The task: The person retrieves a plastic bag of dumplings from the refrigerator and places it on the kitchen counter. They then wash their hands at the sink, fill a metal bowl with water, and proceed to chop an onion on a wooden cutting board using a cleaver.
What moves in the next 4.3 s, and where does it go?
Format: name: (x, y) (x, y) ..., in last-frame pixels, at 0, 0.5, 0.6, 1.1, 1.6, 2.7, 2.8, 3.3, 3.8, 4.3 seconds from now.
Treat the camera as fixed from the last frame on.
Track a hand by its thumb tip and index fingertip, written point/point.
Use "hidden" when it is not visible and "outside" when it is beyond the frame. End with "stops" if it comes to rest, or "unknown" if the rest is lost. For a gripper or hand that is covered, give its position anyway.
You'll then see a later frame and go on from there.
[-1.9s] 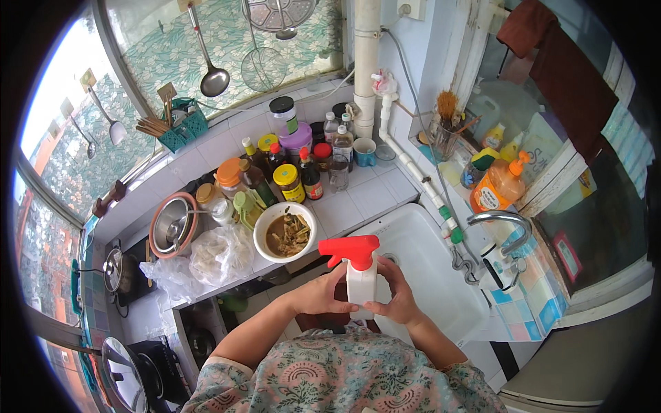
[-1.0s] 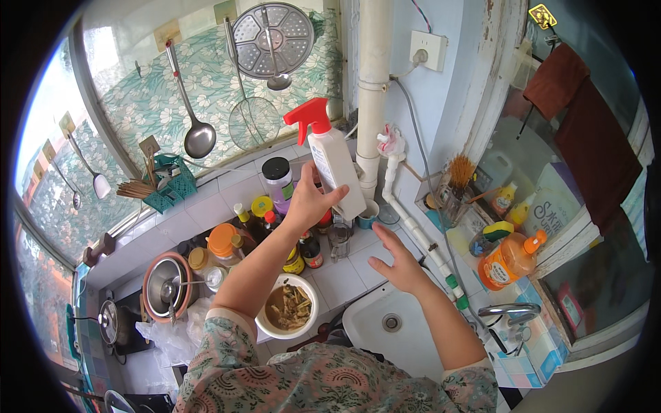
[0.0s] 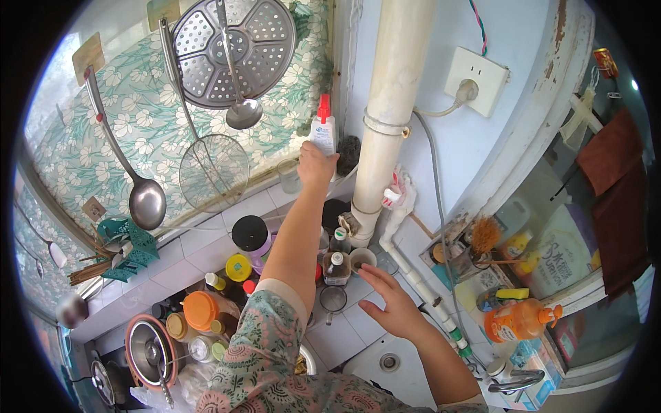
left hand: (337, 157)/(311, 148) (325, 161)/(299, 142) (317, 158)/(295, 136) (387, 266)/(385, 278) (449, 374)/(450, 379) (445, 371)/(443, 359) (445, 374)/(445, 363) (427, 357)/(427, 346) (434, 371)/(437, 370) (446, 374)/(450, 373)
right hand: (362, 305)/(362, 272) (368, 316)/(366, 287) (369, 318)/(367, 291) (432, 372)/(430, 371) (512, 390)/(524, 382) (452, 367)/(444, 355) (452, 367)/(441, 356) (438, 365)/(429, 358) (463, 372)/(459, 371) (516, 385)/(526, 379)

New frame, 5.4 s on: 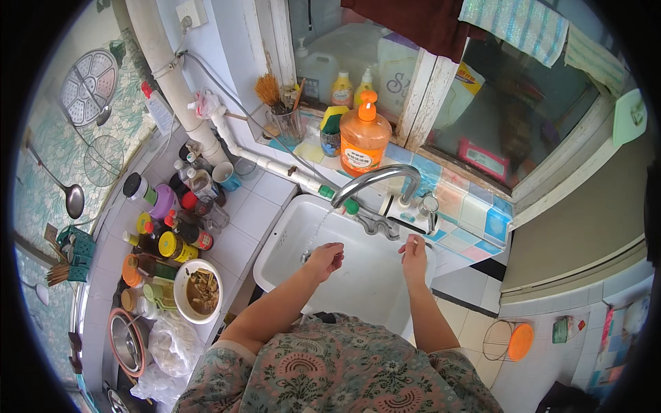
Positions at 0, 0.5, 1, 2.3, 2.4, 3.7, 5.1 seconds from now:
left hand: (342, 246)/(343, 248) (355, 252)/(352, 247) (353, 238)/(357, 245) (186, 383)/(173, 385) (183, 386)/(169, 392) (155, 393)/(156, 394) (180, 404)/(178, 400)
right hand: (408, 239)/(406, 240) (400, 251)/(393, 254) (404, 231)/(388, 226) (252, 356)/(246, 347) (247, 359)/(241, 350) (141, 385)/(127, 385) (122, 374)/(111, 369)

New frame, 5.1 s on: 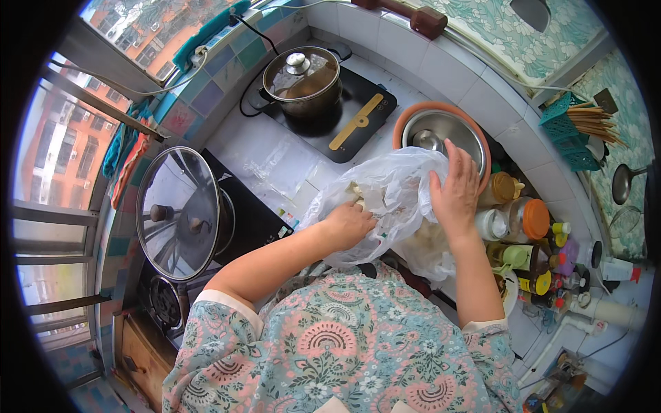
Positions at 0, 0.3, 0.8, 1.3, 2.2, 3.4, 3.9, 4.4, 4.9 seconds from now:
printed white plastic bag of dumplings: (378, 202) (370, 204) (363, 205) (355, 205) (366, 209) (368, 190) (367, 208) (369, 199) (371, 201)
left hand: (359, 234)/(363, 227) (359, 218)/(371, 203) (341, 204)/(345, 188) (319, 216)/(328, 208) (356, 177)/(359, 177) (349, 184)/(355, 156) (358, 183)/(365, 183) (373, 205)/(390, 189) (341, 183)/(355, 166)
right hand: (434, 173)/(445, 150) (400, 203)/(401, 175) (383, 212)/(384, 180) (382, 188)/(382, 183) (390, 182)/(387, 177) (382, 226)/(388, 195) (375, 193)/(382, 178) (400, 190)/(391, 185) (406, 199)/(409, 198)

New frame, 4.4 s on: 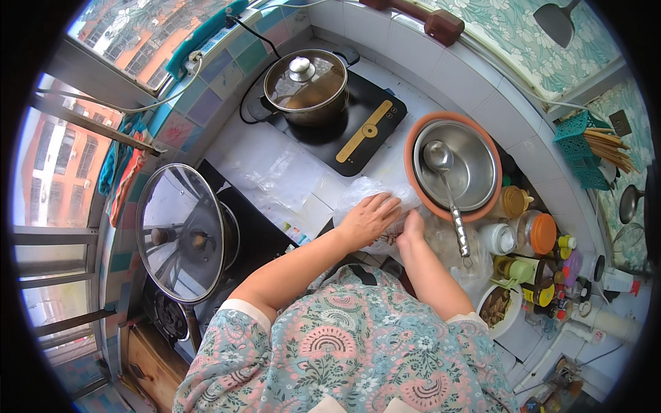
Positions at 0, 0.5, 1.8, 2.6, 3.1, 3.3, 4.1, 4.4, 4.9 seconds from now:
left hand: (382, 222)/(400, 206) (348, 197)/(362, 178) (353, 203)/(374, 176) (351, 231)/(343, 189) (345, 222)/(342, 188) (363, 240)/(379, 220) (361, 232)/(369, 226) (357, 237)/(368, 224) (368, 256)/(375, 237)
right hand: (409, 202)/(399, 197) (414, 210)/(416, 208) (389, 236)/(407, 190) (391, 238)/(404, 201) (395, 249)/(391, 227) (394, 241)/(393, 219) (396, 227)/(395, 221) (393, 243)/(392, 225) (406, 269)/(407, 249)

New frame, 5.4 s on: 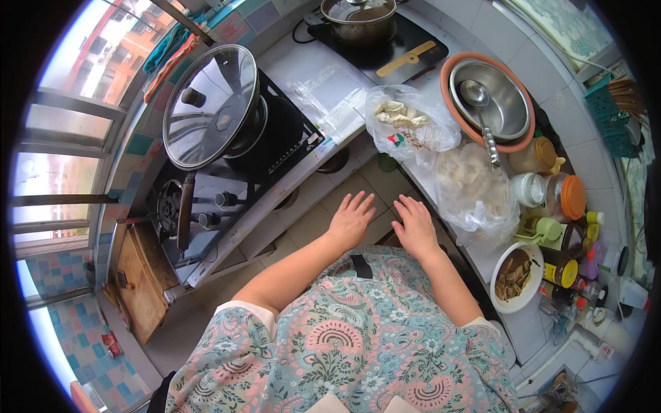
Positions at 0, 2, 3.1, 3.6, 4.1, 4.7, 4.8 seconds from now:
small stainless steel bowl: hidden (388, 283) (480, 408) (479, 411) (480, 406) (485, 407) (486, 407)
left hand: (363, 226)/(373, 208) (354, 289)/(359, 268) (478, 402)/(492, 392) (484, 403)/(492, 392) (490, 398)/(496, 385) (494, 401)/(498, 390) (495, 401)/(499, 388)
right hand: (396, 223)/(398, 202) (374, 322)/(375, 318) outside outside outside/(463, 410) outside outside

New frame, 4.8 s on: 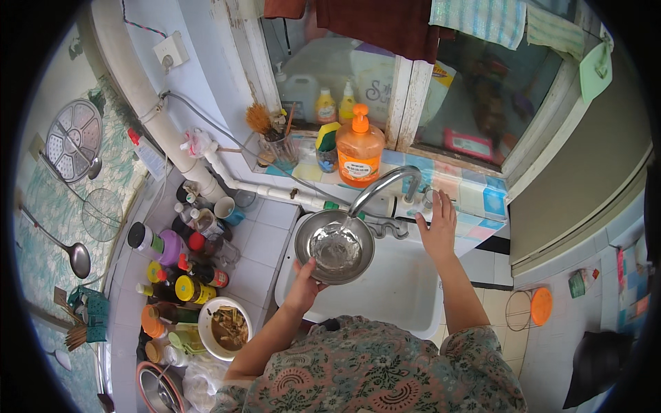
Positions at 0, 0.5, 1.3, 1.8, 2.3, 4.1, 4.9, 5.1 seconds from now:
left hand: (313, 260)/(309, 253) (313, 260)/(318, 257) (312, 267)/(313, 265) (314, 269)/(313, 268) (315, 269)/(314, 268) (316, 260)/(315, 256) stops
right hand: (419, 214)/(437, 191) (422, 200)/(434, 189) (424, 200)/(435, 189) (424, 199)/(436, 188) (425, 199)/(436, 187) (425, 200)/(435, 188) (436, 206)/(448, 184) (448, 207)/(453, 191)

